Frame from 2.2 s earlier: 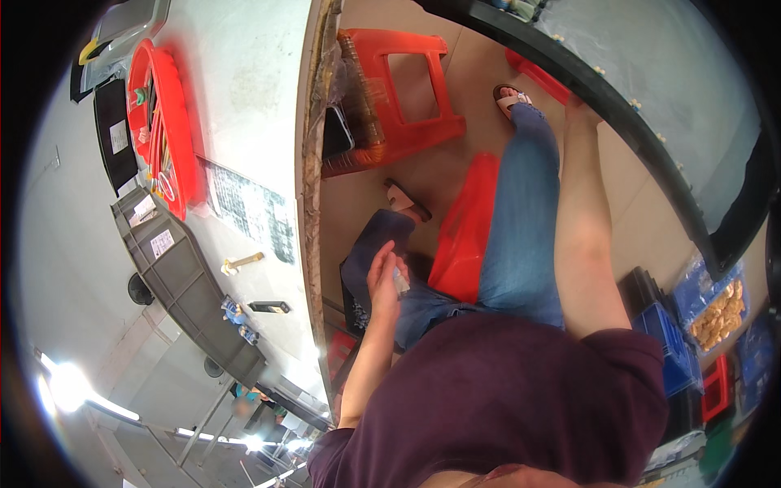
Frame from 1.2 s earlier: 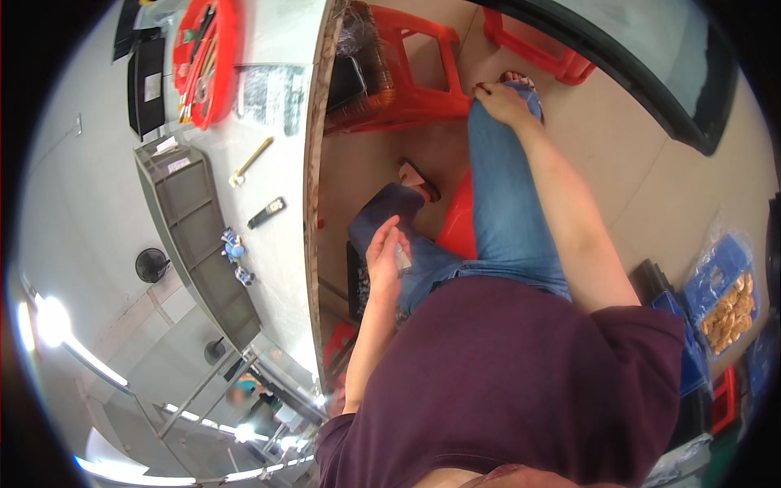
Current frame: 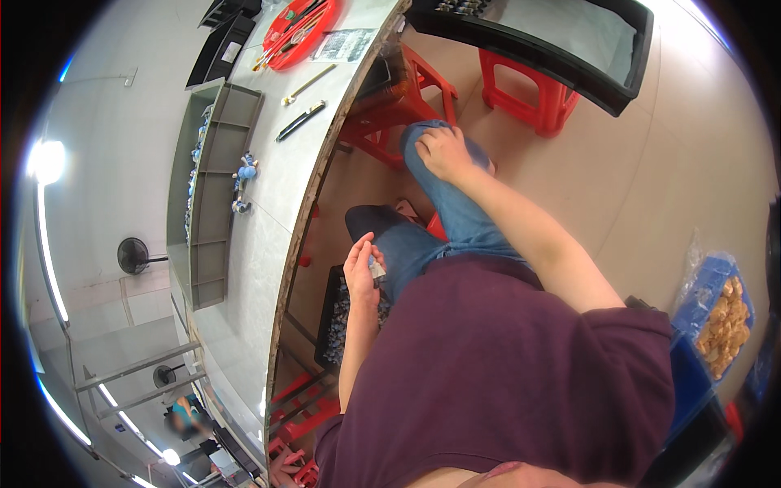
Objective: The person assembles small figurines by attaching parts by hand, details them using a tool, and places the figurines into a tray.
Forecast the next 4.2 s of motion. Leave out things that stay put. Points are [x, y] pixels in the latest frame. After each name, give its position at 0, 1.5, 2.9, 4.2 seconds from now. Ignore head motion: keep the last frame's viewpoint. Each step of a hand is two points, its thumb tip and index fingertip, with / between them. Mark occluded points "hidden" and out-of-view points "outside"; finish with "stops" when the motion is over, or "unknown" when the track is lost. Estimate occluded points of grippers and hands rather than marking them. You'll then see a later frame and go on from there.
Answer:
blue-haired figurine: [376, 268] [365, 245] [274, 208] [271, 201]
left hand: [367, 242]/[371, 235] [356, 217]/[363, 206] [268, 212]/[260, 197] [258, 213]/[256, 196]
right hand: [418, 147]/[422, 142] [426, 187]/[427, 184] [383, 195]/[383, 192] [291, 203]/[273, 172]

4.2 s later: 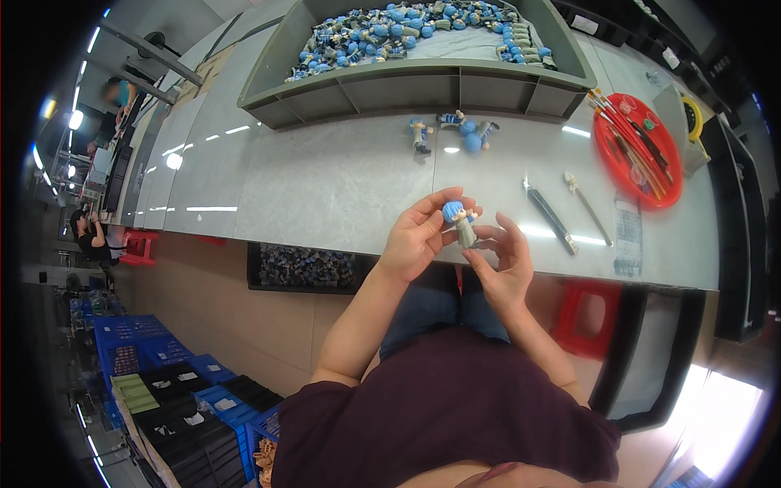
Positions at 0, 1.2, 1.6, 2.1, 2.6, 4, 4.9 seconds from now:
cotton-tipped wooden stick: [589, 210] [589, 210] [589, 210] [589, 210] [525, 210] [516, 231] [516, 230]
left hand: [440, 209]/[458, 192] [444, 200]/[456, 182] [448, 203]/[461, 182] [453, 214]/[461, 190] stops
right hand: [466, 254]/[497, 215] [478, 231]/[486, 205] [480, 235]/[493, 207] [583, 202]/[591, 189] [514, 212]/[518, 208] [508, 234]/[506, 231] [515, 233]/[503, 232]

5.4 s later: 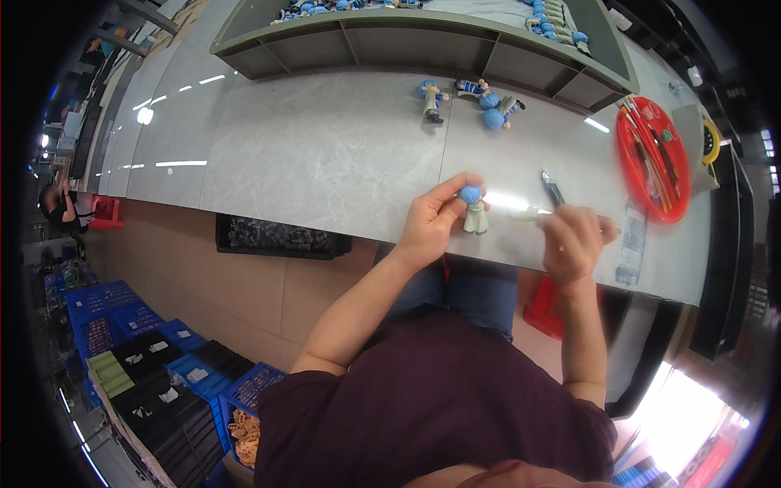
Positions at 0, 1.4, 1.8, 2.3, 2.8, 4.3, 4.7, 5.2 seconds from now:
blue-haired figurine: [473, 209] [444, 180] [432, 159] [428, 153] [438, 163] [416, 182] [425, 183] [431, 179]
cotton-tipped wooden stick: [556, 222] [596, 208] stops
red plastic stool: [545, 307] [577, 312] [573, 316] [574, 319] [577, 325] [568, 291] [556, 306] [544, 315]
black tray with rows of figurines: [636, 350] [617, 346] [613, 334] [614, 333] [618, 341] [609, 330] [596, 334] [587, 343]
left hand: [466, 201]/[481, 182] [439, 172]/[449, 149] [429, 156]/[439, 130] [426, 148]/[437, 123] [436, 159]/[448, 135] [416, 174]/[423, 147] [444, 173]/[453, 149] [429, 174]/[436, 148]
right hand: [556, 222]/[550, 217] [569, 347]/[567, 340] [555, 357]/[556, 339] [564, 354]/[569, 337] [573, 362]/[584, 348] [568, 331]/[577, 317] [555, 362]/[563, 349] [530, 342]/[535, 332]

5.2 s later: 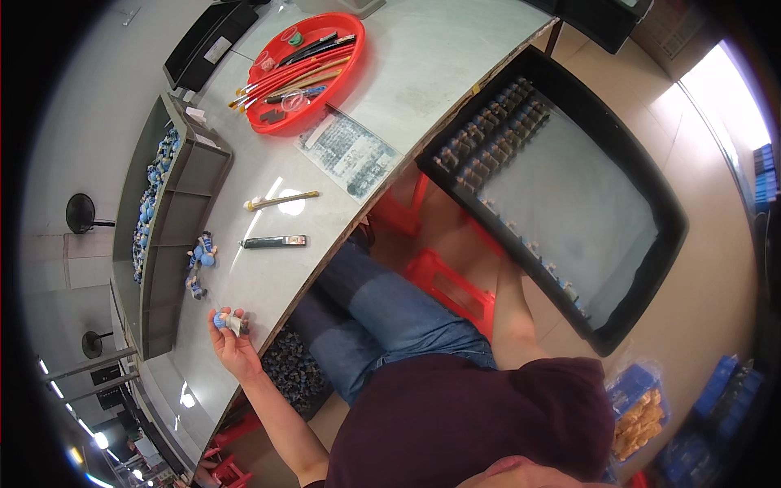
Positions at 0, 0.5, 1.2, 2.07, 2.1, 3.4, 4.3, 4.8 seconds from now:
blue-haired figurine: [229, 323] [264, 293] [273, 305] [285, 289] [285, 287] [254, 299] [247, 302] [254, 299]
cotton-tipped wooden stick: [282, 200] [282, 200] [282, 200] [282, 200] [282, 200] [282, 200] [325, 58] [283, 81]
red plastic stool: [487, 237] [467, 246] stops
black tray with rows of figurines: [559, 195] [501, 217] stops
left hand: [221, 327]/[214, 310] [247, 300]/[241, 273] [258, 311]/[255, 284] [267, 296]/[267, 270] [267, 294]/[266, 267] [248, 302]/[238, 282] [265, 309]/[233, 287] [274, 302]/[234, 285]
right hand: [532, 254]/[524, 242] [414, 258]/[411, 259] [366, 297]/[365, 276] [305, 288]/[306, 297] [306, 286]/[307, 294] [282, 227]/[271, 209] [311, 65]/[314, 66] [267, 96]/[275, 91]

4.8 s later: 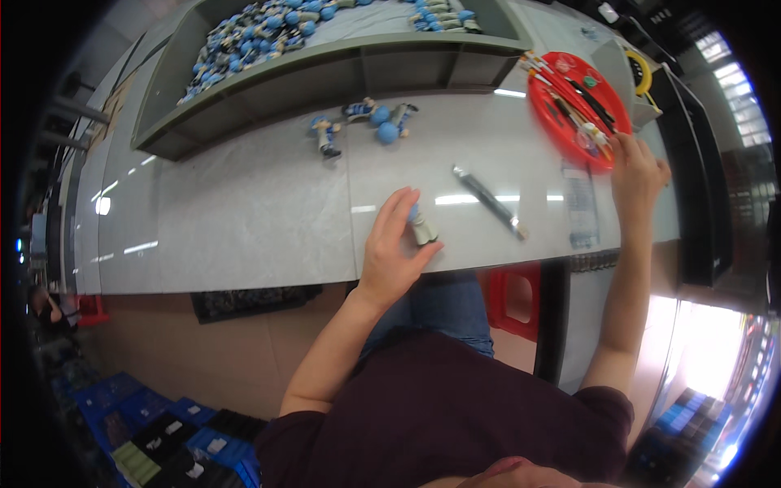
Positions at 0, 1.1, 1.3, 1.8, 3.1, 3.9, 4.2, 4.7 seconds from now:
cotton-tipped wooden stick: [622, 149] [470, 217] [468, 217] [468, 220] stops
right hand: [612, 142]/[613, 144] [462, 221]/[465, 217] [461, 221]/[463, 217] [462, 221]/[465, 218] [464, 224]/[467, 221] [465, 224]/[466, 223] [465, 226]/[465, 225] [468, 222]/[469, 220]

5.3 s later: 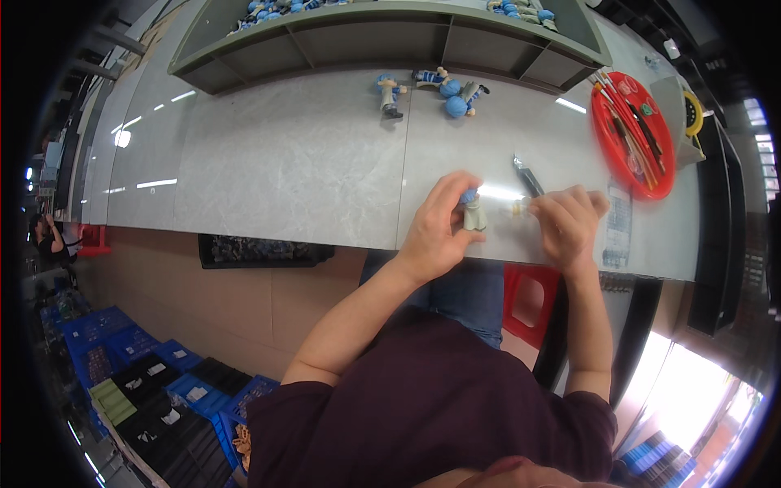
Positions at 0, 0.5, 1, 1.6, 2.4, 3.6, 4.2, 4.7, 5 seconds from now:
cotton-tipped wooden stick: [549, 204] [681, 181] [652, 173] [645, 212] [642, 223] stops
black craft knife: [533, 187] [533, 187] [533, 187] [533, 187] [535, 195] [501, 240] stops
right hand: [537, 209]/[541, 210] [678, 186]/[679, 177] [649, 173]/[651, 165] [646, 214]/[652, 209] [551, 204]/[562, 186] [493, 242]/[498, 233] stops

